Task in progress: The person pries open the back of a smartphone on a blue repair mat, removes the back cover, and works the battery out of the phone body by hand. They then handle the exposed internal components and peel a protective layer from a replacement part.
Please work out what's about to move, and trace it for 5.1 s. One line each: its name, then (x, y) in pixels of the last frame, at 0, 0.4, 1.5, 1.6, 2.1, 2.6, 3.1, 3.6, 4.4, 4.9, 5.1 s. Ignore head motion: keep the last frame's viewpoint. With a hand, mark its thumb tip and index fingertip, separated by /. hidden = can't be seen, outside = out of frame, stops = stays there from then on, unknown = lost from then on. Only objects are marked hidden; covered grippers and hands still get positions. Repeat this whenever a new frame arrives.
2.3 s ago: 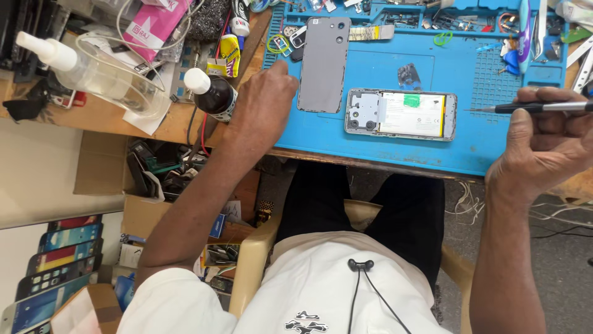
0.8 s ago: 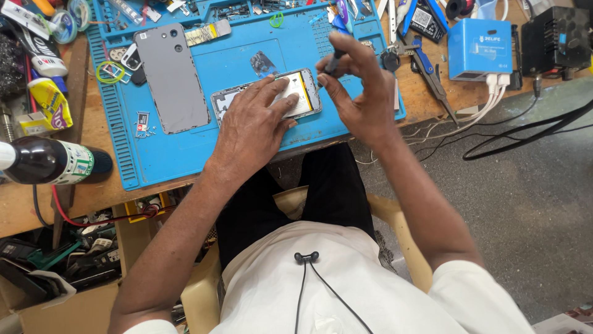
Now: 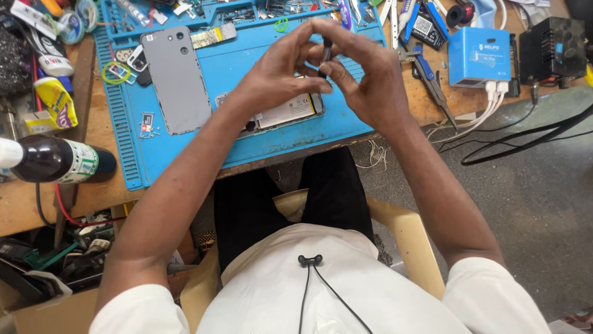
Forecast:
black and silver precision screwdriver: (326, 54) (337, 64) (354, 81) (359, 79) (394, 83) (389, 77) (388, 86) (365, 104) (346, 100) (341, 87) (346, 90)
left hand: (336, 91)/(333, 27) (333, 89)/(335, 42) (319, 107)/(322, 107) (317, 111)/(321, 108) (323, 102)/(316, 98) (188, 105)/(183, 93) (146, 126)/(154, 114) (290, 153)/(298, 117) (276, 141)/(303, 116) (338, 101)/(337, 56) (343, 112)/(341, 59)
right hand: (318, 70)/(322, 23) (331, 68)/(337, 27) (343, 96)/(378, 43) (344, 94)/(386, 42) (372, 91)/(452, 56) (377, 99)/(427, 67) (369, 97)/(406, 76) (354, 107)/(398, 80) (333, 116)/(344, 78) (326, 111)/(339, 64) (331, 99)/(341, 53)

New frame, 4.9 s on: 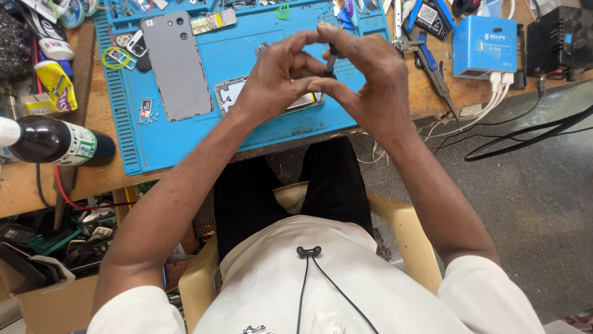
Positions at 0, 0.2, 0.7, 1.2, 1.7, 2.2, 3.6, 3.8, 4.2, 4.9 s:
black and silver precision screwdriver: (331, 63) (336, 65) (340, 61) (343, 60) (333, 62) (332, 60) (376, 67) (335, 63) (327, 53) (301, 47)
left hand: (330, 81)/(329, 34) (335, 91)/(332, 37) (338, 90)/(342, 36) (344, 92)/(341, 38) (315, 89)/(310, 64) (296, 95)/(301, 93) (131, 110)/(145, 104) (237, 129)/(236, 95) (276, 126)/(275, 96) (275, 116)/(279, 86)
right hand: (317, 89)/(328, 38) (322, 75)/(329, 25) (330, 76)/(337, 32) (336, 73)/(344, 30) (324, 82)/(339, 29) (319, 82)/(344, 21) (357, 81)/(396, 53) (325, 71)/(367, 35) (316, 63)/(346, 26) (294, 62)/(294, 13)

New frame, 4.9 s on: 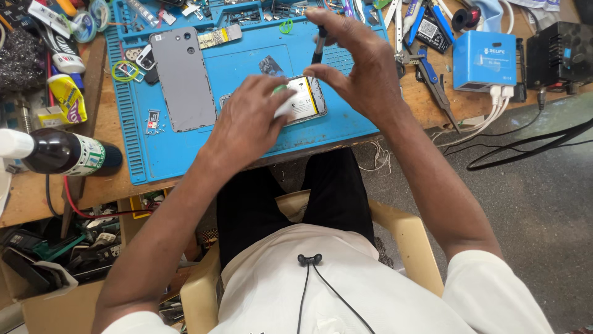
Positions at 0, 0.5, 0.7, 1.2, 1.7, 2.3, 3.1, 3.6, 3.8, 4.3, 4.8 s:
smartphone with mint-green frame: (274, 105) (274, 105) (274, 105) (277, 108) (277, 106) (277, 106) (277, 106) (267, 99) (267, 99) (276, 108) (279, 93)
black and silver precision screwdriver: (318, 51) (321, 45) (327, 48) (332, 48) (329, 48) (348, 43) (380, 60) (354, 65) (355, 76) (348, 92) (341, 109)
left hand: (288, 119)/(292, 90) (332, 75)/(329, 19) (325, 68)/(327, 15) (330, 72)/(336, 17) (332, 74)/(328, 33) (310, 81)/(313, 76) (137, 109)/(150, 103) (240, 133)/(225, 82) (242, 135)/(228, 79) (245, 126)/(230, 105) (241, 120)/(231, 110)
right hand: (310, 66)/(313, 18) (319, 56)/(319, 8) (321, 55)/(323, 8) (321, 56)/(329, 16) (319, 62)/(332, 13) (332, 62)/(374, 5) (358, 74)/(396, 52) (355, 76)/(358, 34) (350, 82)/(351, 41) (314, 105)/(312, 84) (319, 86)/(333, 49)

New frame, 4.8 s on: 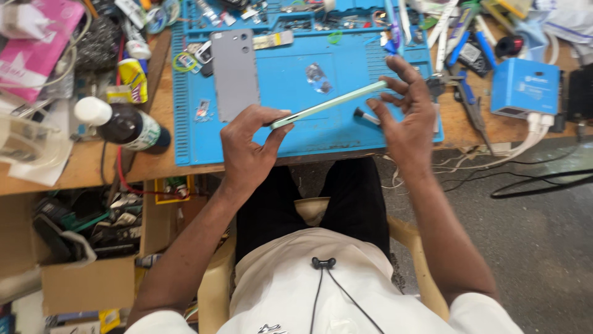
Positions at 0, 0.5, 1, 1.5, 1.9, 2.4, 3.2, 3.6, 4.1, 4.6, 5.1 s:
smartphone with mint-green frame: (329, 104) (322, 95) (293, 75) (307, 75) (309, 74) (309, 73) (309, 74) (309, 73) (308, 73) (310, 70) (317, 73)
blue plastic pry pick: hidden hidden (389, 45) (404, 32) (369, 106) (362, 108) (361, 105) (358, 98) (348, 85) (342, 63) (348, 46)
left hand: (289, 124)/(283, 114) (312, 124)/(290, 80) (269, 54)/(286, 50) (291, 58)/(294, 52) (306, 66)/(290, 50) (312, 69)/(289, 51) (315, 69)/(278, 48) (316, 69)/(286, 47) (321, 67)/(295, 49) (329, 70)/(301, 44) (345, 83)/(315, 51)
right hand: (367, 101)/(386, 68) (329, 125)/(320, 103) (384, 58)/(392, 39) (413, 31)/(408, 28) (371, 113)/(381, 94) (362, 113)/(367, 103) (361, 109)/(367, 102) (358, 103)/(364, 97) (349, 88)/(356, 80) (340, 67)/(349, 59) (346, 53)/(357, 47)

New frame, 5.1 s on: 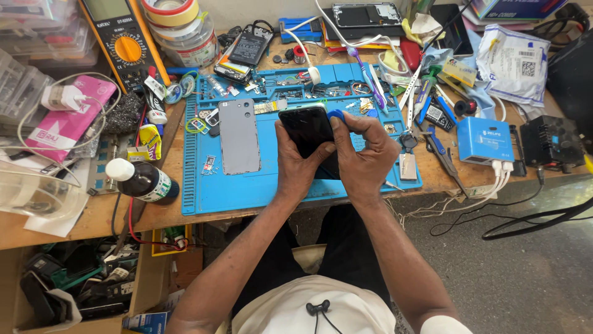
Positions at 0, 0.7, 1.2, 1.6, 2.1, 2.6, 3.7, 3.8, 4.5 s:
smartphone with mint-green frame: (310, 135) (319, 143) (324, 148) (336, 152) (344, 146) (292, 161) stops
blue plastic pry pick: (335, 116) (353, 128) (357, 130) (332, 137) (351, 125) (349, 153) (350, 159) (350, 157) (346, 153)
left hand: (335, 144)/(308, 119) (342, 155)/(316, 127) (346, 160)/(314, 136) (359, 170)/(332, 140) (348, 148)/(340, 132) (314, 164)/(311, 150) (310, 165)/(312, 156) (310, 165)/(311, 156) (316, 168)/(315, 151)
right hand: (334, 121)/(342, 116) (353, 134)/(362, 132) (360, 134)/(366, 129) (351, 144)/(349, 138) (364, 131)/(363, 123) (346, 156)/(351, 149) (346, 160)/(351, 158) (346, 159)/(351, 157) (343, 156)/(347, 150)

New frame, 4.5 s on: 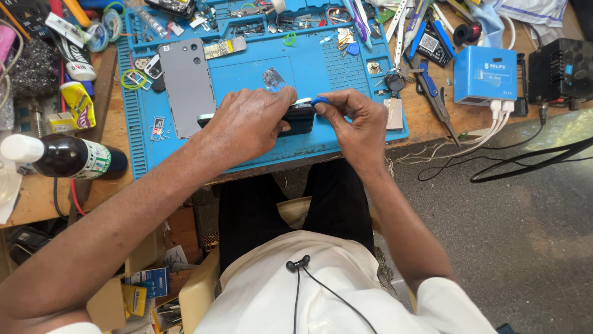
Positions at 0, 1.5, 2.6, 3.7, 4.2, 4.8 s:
smartphone with mint-green frame: (258, 121) (247, 121) (278, 112) (228, 90) (246, 85) (245, 88)
blue plastic pry pick: (320, 103) (241, 119) hidden (321, 81) (326, 93) (338, 86)
left hand: (286, 123)/(283, 103) (258, 124)/(250, 115) (264, 119)/(259, 105) (235, 106)/(208, 52) (272, 110)/(211, 47) (277, 103)/(228, 61)
right hand: (317, 106)/(321, 99) (250, 120)/(243, 113) (332, 79)/(322, 67) (316, 82)/(312, 64) (326, 100)/(336, 85) (335, 97)/(344, 85)

